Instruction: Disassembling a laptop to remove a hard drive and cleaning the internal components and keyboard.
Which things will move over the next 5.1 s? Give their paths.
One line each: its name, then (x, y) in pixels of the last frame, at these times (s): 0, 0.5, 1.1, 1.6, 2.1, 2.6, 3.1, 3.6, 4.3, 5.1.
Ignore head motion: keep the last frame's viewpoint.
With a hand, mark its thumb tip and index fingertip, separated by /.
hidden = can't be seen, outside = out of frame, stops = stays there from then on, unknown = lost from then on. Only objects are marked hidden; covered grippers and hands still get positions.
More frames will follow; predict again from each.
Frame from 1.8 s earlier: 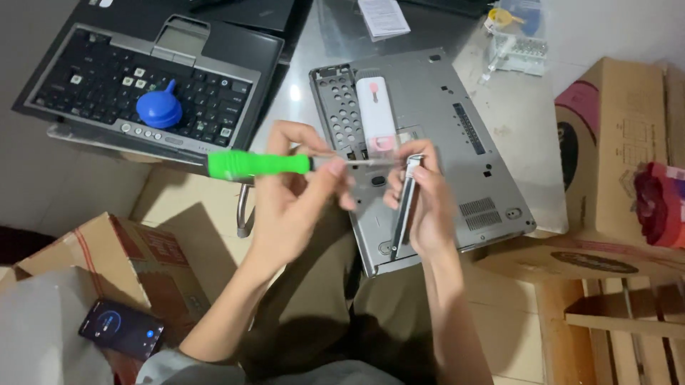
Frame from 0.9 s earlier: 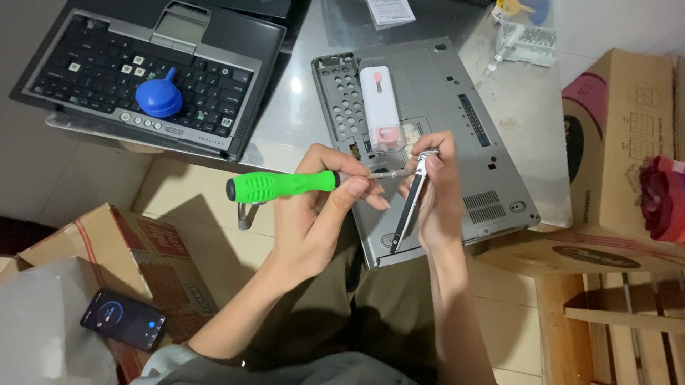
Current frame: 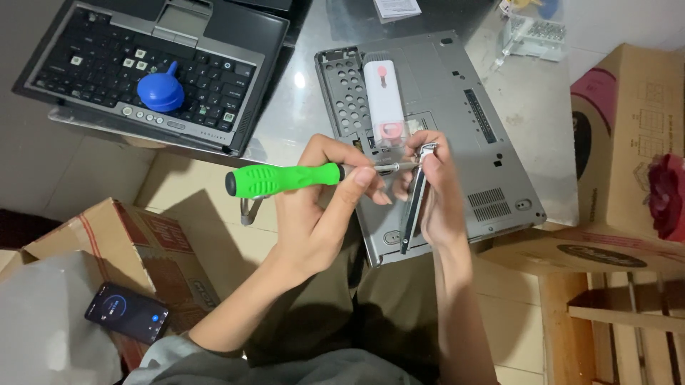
green-handled screwdriver: (310, 176) (318, 172) (344, 193) (379, 143) (327, 63) (302, 177) (311, 173) (433, 166) (389, 117) (392, 133)
laptop hard drive: (415, 199) (417, 200) (420, 201) (414, 206) (428, 188) (456, 189) (458, 190) (447, 221) (422, 182) (431, 193)
left hand: (366, 174)/(365, 168) (377, 171)/(375, 166) (404, 191)/(398, 191) (409, 168)/(409, 169) (398, 95)/(398, 97) (310, 194)/(323, 203) (327, 192)/(310, 215) (428, 183)/(417, 173) (405, 137)/(386, 160) (410, 154)/(386, 176)
right hand: (429, 156)/(413, 141) (439, 155)/(411, 143) (434, 159)/(409, 149) (415, 157)/(398, 135) (448, 140)/(412, 145) (483, 132)/(435, 141) (491, 133)/(434, 136) (477, 136)/(417, 147) (474, 185)/(436, 182) (440, 208)/(449, 195)

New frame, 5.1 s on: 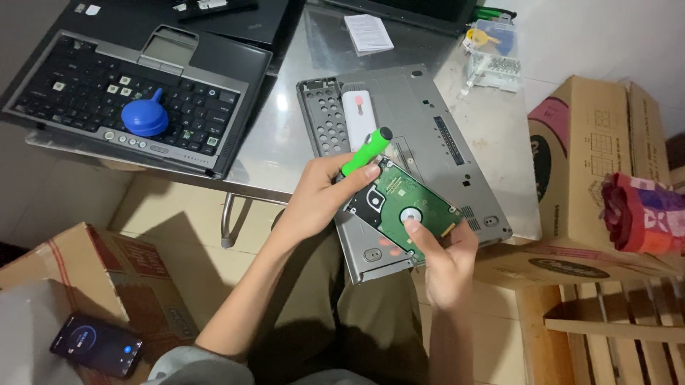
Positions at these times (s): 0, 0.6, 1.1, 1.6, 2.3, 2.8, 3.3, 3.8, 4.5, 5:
green-handled screwdriver: (364, 155) (322, 152) (321, 148) (329, 143) (337, 154) (311, 169) (311, 165) (334, 158) (290, 194) (325, 243)
laptop hard drive: (402, 210) (394, 199) (399, 188) (383, 167) (381, 169) (395, 183) (402, 190) (391, 207) (365, 243) (372, 285)
left hand: (380, 174)/(360, 195) (356, 179)/(370, 158) (358, 157)/(341, 181) (376, 139)/(361, 164) (386, 163)/(360, 127) (376, 178)/(366, 120) (366, 177)/(365, 141) (379, 167)/(382, 142) (324, 224)/(342, 179) (354, 271)/(345, 267)
right hand: (412, 223)/(420, 211) (403, 248)/(400, 239) (457, 226)/(481, 192) (401, 211)/(396, 218) (394, 200)/(392, 175) (413, 206)/(403, 194) (411, 222)/(413, 200) (428, 209)/(410, 186) (384, 216)/(361, 249) (449, 298)/(390, 290)

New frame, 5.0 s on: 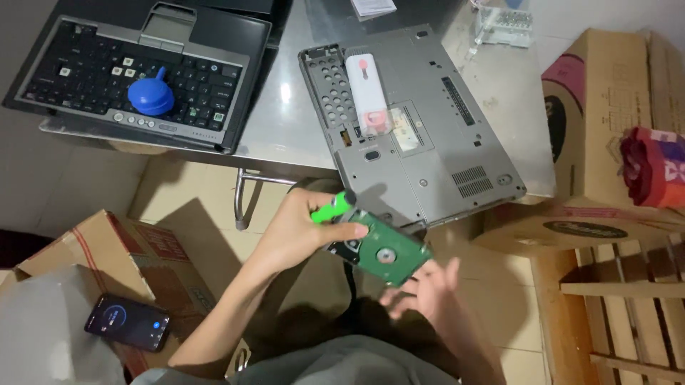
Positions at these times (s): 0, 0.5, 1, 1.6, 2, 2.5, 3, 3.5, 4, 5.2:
green-handled screwdriver: (332, 209) (402, 269) (344, 214) (362, 242) (351, 237) (322, 222) (349, 226) (383, 252) (367, 241) (368, 252)
laptop hard drive: (380, 248) (451, 241) (434, 267) (445, 254) (421, 247) (413, 238) (438, 305) (419, 293) (409, 281) (402, 290)
left hand: (362, 235)/(353, 232) (428, 285)/(429, 296) (365, 220)/(374, 227) (393, 252)/(397, 235) (361, 246)/(386, 240) (369, 237)/(360, 205) (369, 235)/(381, 232) (400, 264)/(394, 268) (385, 252)/(375, 272) (385, 263)/(377, 278)
right hand: (459, 262)/(400, 258) (468, 280)/(453, 247) (459, 285)/(444, 264) (523, 265)/(437, 239) (491, 233)/(427, 218) (478, 234)/(428, 204) (463, 304)/(447, 276) (434, 306)/(412, 283) (452, 311)/(425, 294) (436, 315)/(421, 310)

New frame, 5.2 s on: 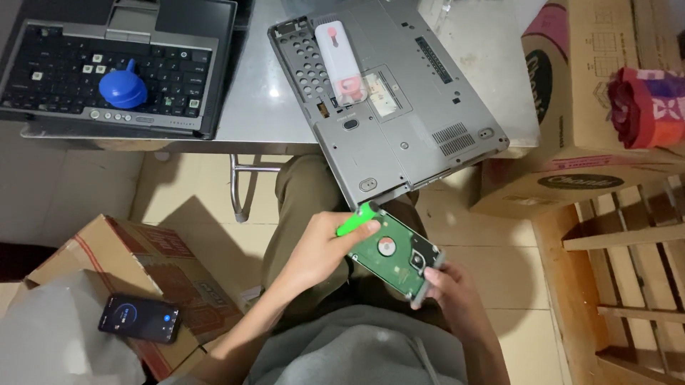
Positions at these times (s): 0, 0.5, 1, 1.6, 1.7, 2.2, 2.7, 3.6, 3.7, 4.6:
green-handled screwdriver: (355, 219) (328, 200) (359, 221) (356, 218) (359, 219) (336, 207) (331, 194) (327, 189) stops
laptop hard drive: (395, 255) (407, 235) (418, 262) (419, 260) (420, 259) (409, 258) (410, 237) (382, 204) (383, 203) (450, 243)
left hand: (372, 227)/(367, 244) (348, 202)/(354, 218) (386, 246)/(392, 218) (382, 237)/(380, 226) (385, 238)/(386, 227) (359, 210)/(364, 205) (347, 201)/(333, 179) (356, 191)/(350, 204) (357, 194)/(350, 208) (345, 189)/(346, 208)
right hand: (431, 275)/(417, 273) (427, 264)/(414, 258) (450, 270)/(446, 268) (475, 276)/(462, 287) (480, 274)/(461, 268) (443, 285)/(430, 271) (433, 261)/(427, 242) (394, 208)/(374, 220) (385, 215)/(383, 225) (471, 271)/(454, 258)

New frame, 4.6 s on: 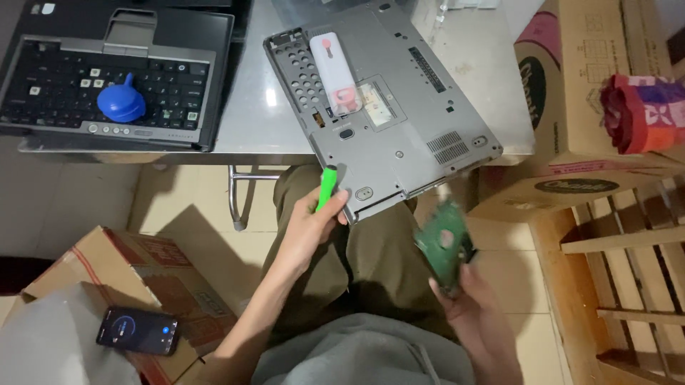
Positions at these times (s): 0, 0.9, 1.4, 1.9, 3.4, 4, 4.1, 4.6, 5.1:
green-handled screwdriver: (326, 189) (333, 188) (338, 190) (273, 171) (219, 106) stops
laptop hard drive: (446, 244) (391, 213) (387, 211) hidden (383, 227) (417, 235) (415, 236) hidden hidden
gray laptop base with motherboard: (381, 105) (381, 105) (381, 105) (381, 105) (377, 116) (394, 126) (396, 132) (397, 115) (390, 122)
white and pink cleaning brush: (336, 73) (336, 73) (336, 73) (336, 73) (258, 41) (249, 76) (247, 87) stops
left hand: (342, 193)/(344, 212) (352, 196)/(344, 221) (360, 195)/(350, 225) (292, 170)/(315, 191) (278, 84)/(238, 24) (263, 108)/(236, 50) (286, 139)/(288, 67) (401, 206)/(428, 195) (399, 216)/(414, 209)
right hand: (468, 272)/(451, 259) (392, 202)/(392, 199) (385, 210)/(377, 201) (417, 199)/(385, 197) (405, 205)/(402, 172) (429, 196)/(440, 171) (444, 177)/(436, 165) (484, 142)/(439, 150) (520, 159)/(507, 174)

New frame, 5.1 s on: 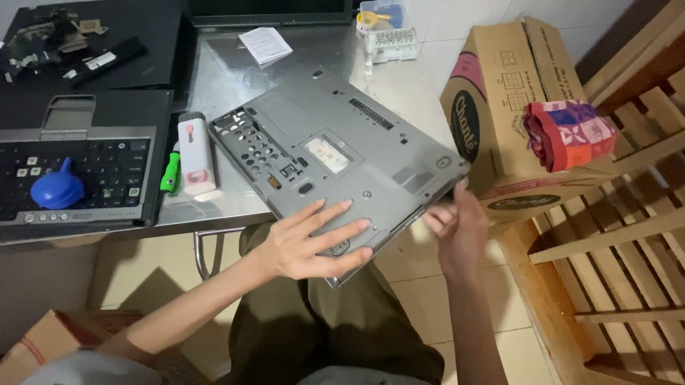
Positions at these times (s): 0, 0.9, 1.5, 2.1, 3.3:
laptop hard drive: hidden (151, 47) (250, 221) (272, 293) (278, 317)
gray laptop base with motherboard: (338, 169) (270, 96) (320, 192) (330, 237) (337, 246)
white and pink cleaning brush: (196, 155) (196, 155) (196, 155) (196, 155) (247, 117)
blue rubber air blower: (57, 189) (57, 189) (57, 189) (57, 189) (179, 89)
left hand: (355, 264)/(368, 256) outside (159, 178)/(207, 182) (244, 253)/(241, 250) (198, 105)/(182, 74)
right hand: (464, 189)/(455, 202) (374, 18)/(379, 2) (289, 122)/(301, 105) (208, 193)/(227, 158) (206, 165)/(217, 160)

